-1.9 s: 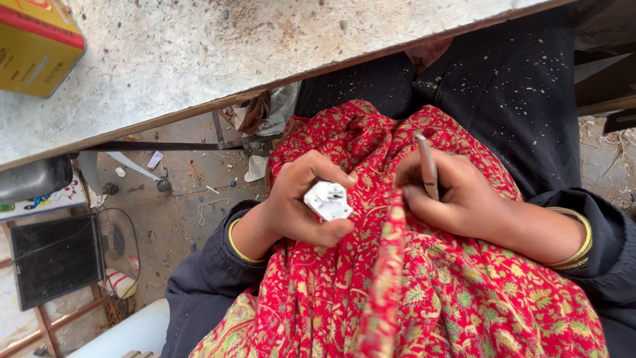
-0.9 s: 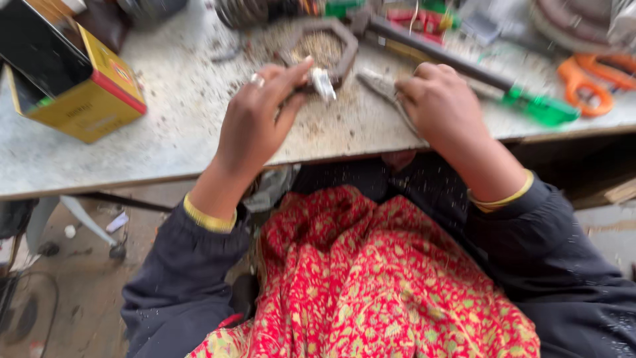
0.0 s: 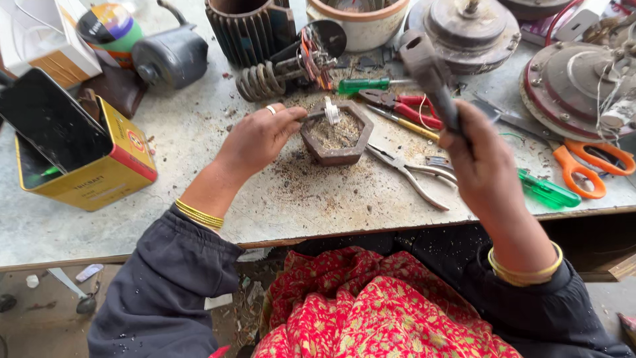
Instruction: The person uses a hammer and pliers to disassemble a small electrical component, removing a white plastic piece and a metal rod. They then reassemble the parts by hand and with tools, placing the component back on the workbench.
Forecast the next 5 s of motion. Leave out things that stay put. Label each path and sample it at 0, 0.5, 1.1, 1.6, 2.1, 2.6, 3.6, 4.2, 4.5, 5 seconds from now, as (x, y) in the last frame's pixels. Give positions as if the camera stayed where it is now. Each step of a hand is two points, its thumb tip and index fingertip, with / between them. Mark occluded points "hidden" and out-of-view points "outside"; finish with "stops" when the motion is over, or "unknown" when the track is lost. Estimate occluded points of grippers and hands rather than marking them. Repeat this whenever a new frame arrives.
metal rod with white plastic end: (318, 115) (324, 116) (322, 108) (320, 109) (318, 109) (327, 104) (327, 107) (321, 108) (320, 104) (325, 115)
claw hammer: (444, 99) (482, 106) (379, 116) (437, 101) (379, 108) (399, 123) (452, 102) (370, 111) (366, 102) (382, 125)
left hand: (300, 127)/(302, 115) (305, 127)/(306, 113) (303, 120)/(305, 106) (299, 118)/(301, 108) (299, 119)/(300, 107) (308, 111)/(313, 97) (307, 115)/(310, 106) (303, 114)/(306, 106) (305, 113)/(305, 106) (308, 126)/(312, 115)
right hand: (440, 140)/(448, 108) (429, 145)/(427, 111) (414, 144)/(410, 120) (455, 127)/(447, 126) (399, 152)/(393, 104) (409, 157)/(409, 111) (400, 122)/(399, 72) (399, 143)/(389, 122) (404, 133)/(379, 106) (417, 128)/(409, 123)

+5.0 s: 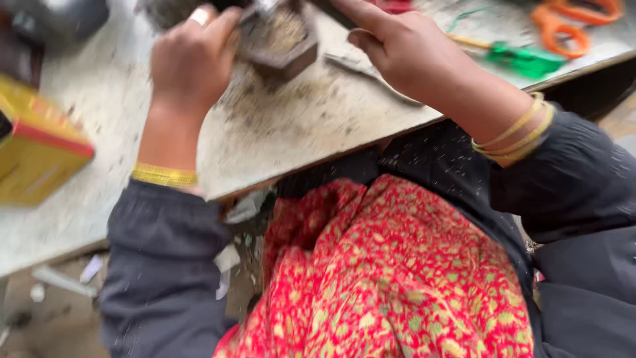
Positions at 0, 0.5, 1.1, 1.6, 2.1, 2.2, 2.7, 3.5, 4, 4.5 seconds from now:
metal rod with white plastic end: (253, 10) (259, 5) outside (248, 21) (249, 24) (249, 24) (250, 27) outside outside outside
claw hammer: (333, 10) hidden hidden hidden hidden hidden hidden (383, 26) outside (326, 9)
left hand: (236, 32)/(236, 13) (228, 30)/(228, 26) (238, 22)/(241, 14) (224, 45)/(221, 42) (218, 30)/(218, 28) (220, 33)/(218, 33) (228, 44)/(229, 35) (222, 17)/(223, 3) (222, 10)/outside (219, 10)/(207, 3)
right hand: (379, 5)/(369, 1) (365, 33)/(355, 29) (354, 41)/(344, 36) (338, 52)/(329, 46) (337, 54)/(328, 44) (338, 52)/(328, 42) (347, 38)/(338, 24) (382, 66)/outside (351, 16)/outside (336, 55)/outside

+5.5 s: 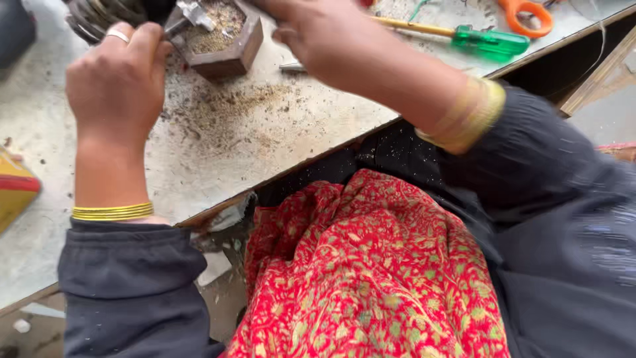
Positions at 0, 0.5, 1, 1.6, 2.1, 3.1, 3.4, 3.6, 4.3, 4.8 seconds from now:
metal rod with white plastic end: (181, 25) (183, 23) (186, 22) (163, 4) (172, 9) (178, 0) outside outside (160, 2) outside
claw hammer: (260, 5) hidden hidden (250, 15) outside outside outside outside outside outside
hexagonal metal block: (216, 37) (216, 37) (216, 37) (216, 37) (216, 37) (216, 37) (216, 37) (216, 37) (216, 37) (229, 26)
left hand: (156, 30)/(153, 27) (148, 16)/(136, 18) (168, 36)/(151, 36) (141, 25)/(139, 21) (150, 25)/(146, 20) (148, 23)/(149, 9) (141, 28)/(147, 6) (131, 24)/(137, 11) (133, 8)/outside (135, 6)/outside
right hand: (273, 22)/(265, 9) (274, 37)/(273, 35) unknown

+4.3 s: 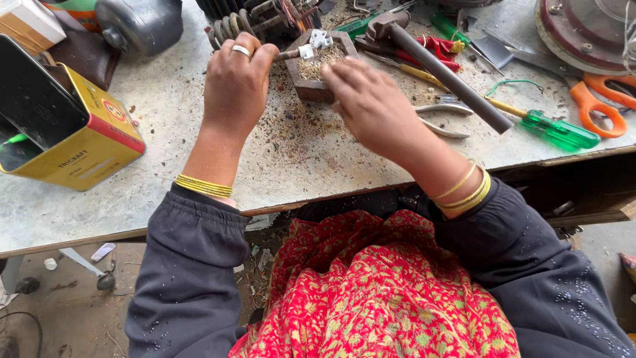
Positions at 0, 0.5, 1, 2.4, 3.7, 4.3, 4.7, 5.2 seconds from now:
metal rod with white plastic end: (289, 55) (288, 44) (292, 48) (314, 52) (310, 51) (321, 53) (314, 51) (313, 61)
claw hammer: (437, 70) (437, 70) (437, 70) (396, 64) (403, 35) (401, 53) (400, 66) (399, 79)
hexagonal metal block: (320, 70) (334, 81) stops
left hand: (269, 55)/(271, 47) (273, 55)/(272, 39) (276, 59)/(278, 39) (286, 63)/(292, 49) (287, 63)/(287, 55) (297, 63)/(293, 56) (284, 66)/(290, 53) (279, 69)/(294, 55)
right hand: (338, 99)/(330, 66) (344, 106)/(345, 95) (354, 51)/(337, 45) (416, 123)/(425, 67) (423, 86)/(414, 77) (440, 79)/(430, 71) (493, 65)/(492, 73) (418, 125)/(418, 75)

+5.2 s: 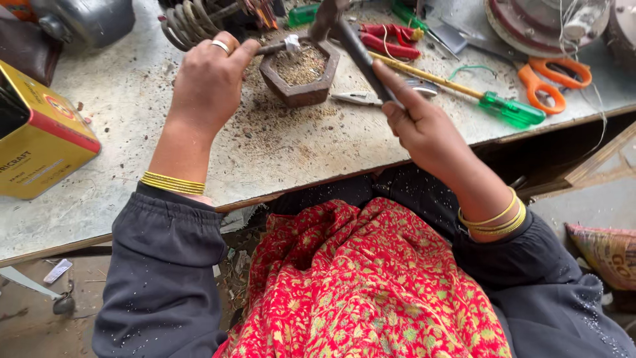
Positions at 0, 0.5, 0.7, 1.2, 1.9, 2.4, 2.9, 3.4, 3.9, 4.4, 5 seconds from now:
metal rod with white plastic end: (273, 48) (272, 46) (275, 45) (267, 35) (260, 39) (262, 38) (262, 40) (257, 37) (251, 33) (244, 27) (275, 49)
claw hammer: (362, 62) (330, 57) (422, 42) (370, 53) (361, 41) (396, 10) (418, 21) (388, 25) (368, 28) (379, 31) (379, 31)
hexagonal metal block: (300, 71) (300, 71) (300, 71) (300, 71) (300, 71) (300, 71) (300, 71) (300, 71) (300, 71) (281, 62) (298, 88)
left hand: (238, 56)/(252, 42) (236, 53)/(251, 42) (233, 54)/(248, 45) (225, 48)/(238, 36) (224, 45)/(239, 32) (219, 49)/(237, 39) (216, 52)/(233, 44) (210, 57)/(233, 49) (222, 48)/(227, 39) (229, 46)/(228, 34) (254, 62)/(256, 41)
right hand: (382, 108)/(379, 59) (370, 106)/(359, 76) (395, 92)/(395, 72) (387, 107)/(388, 56) (393, 103)/(387, 52) (396, 66)/(376, 25) (394, 41)/(398, 7) (427, 36)/(428, 59) (398, 59)/(386, 32) (288, 100)/(277, 81) (301, 72)/(316, 41)

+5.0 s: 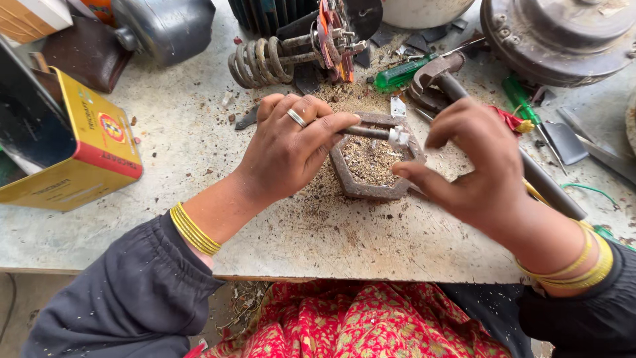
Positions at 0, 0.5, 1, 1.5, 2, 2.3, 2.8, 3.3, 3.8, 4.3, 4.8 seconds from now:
metal rod with white plastic end: (368, 131) (372, 145) (371, 153) (368, 165) (353, 152) (319, 100) (327, 108) (328, 109) (331, 110) (323, 97) (321, 100)
claw hammer: (467, 101) (467, 101) (467, 101) (467, 101) (467, 101) (467, 101) (467, 101) (467, 101) (467, 101) (467, 101) (521, 97)
hexagonal metal block: (376, 159) (376, 159) (376, 159) (376, 159) (376, 159) (376, 159) (376, 159) (376, 159) (376, 157) (360, 168) (360, 168)
left hand: (340, 138)/(349, 119) (345, 150)/(353, 132) (349, 159)/(352, 141) (355, 171)/(354, 157) (343, 158)/(345, 147) (312, 121)/(322, 124) (314, 127)/(325, 131) (315, 127)/(326, 131) (317, 129)/(326, 133) (312, 116)/(323, 122) (312, 118)/(323, 122)
right hand: (393, 174)/(423, 145) (392, 168)/(401, 141) (392, 183)/(399, 147) (389, 193)/(402, 161) (433, 137)/(446, 112) (443, 126)/(432, 109) (418, 177)/(388, 165) (416, 172)/(381, 160) (436, 157)/(406, 100) (470, 108)/(478, 62) (528, 110)/(522, 69)

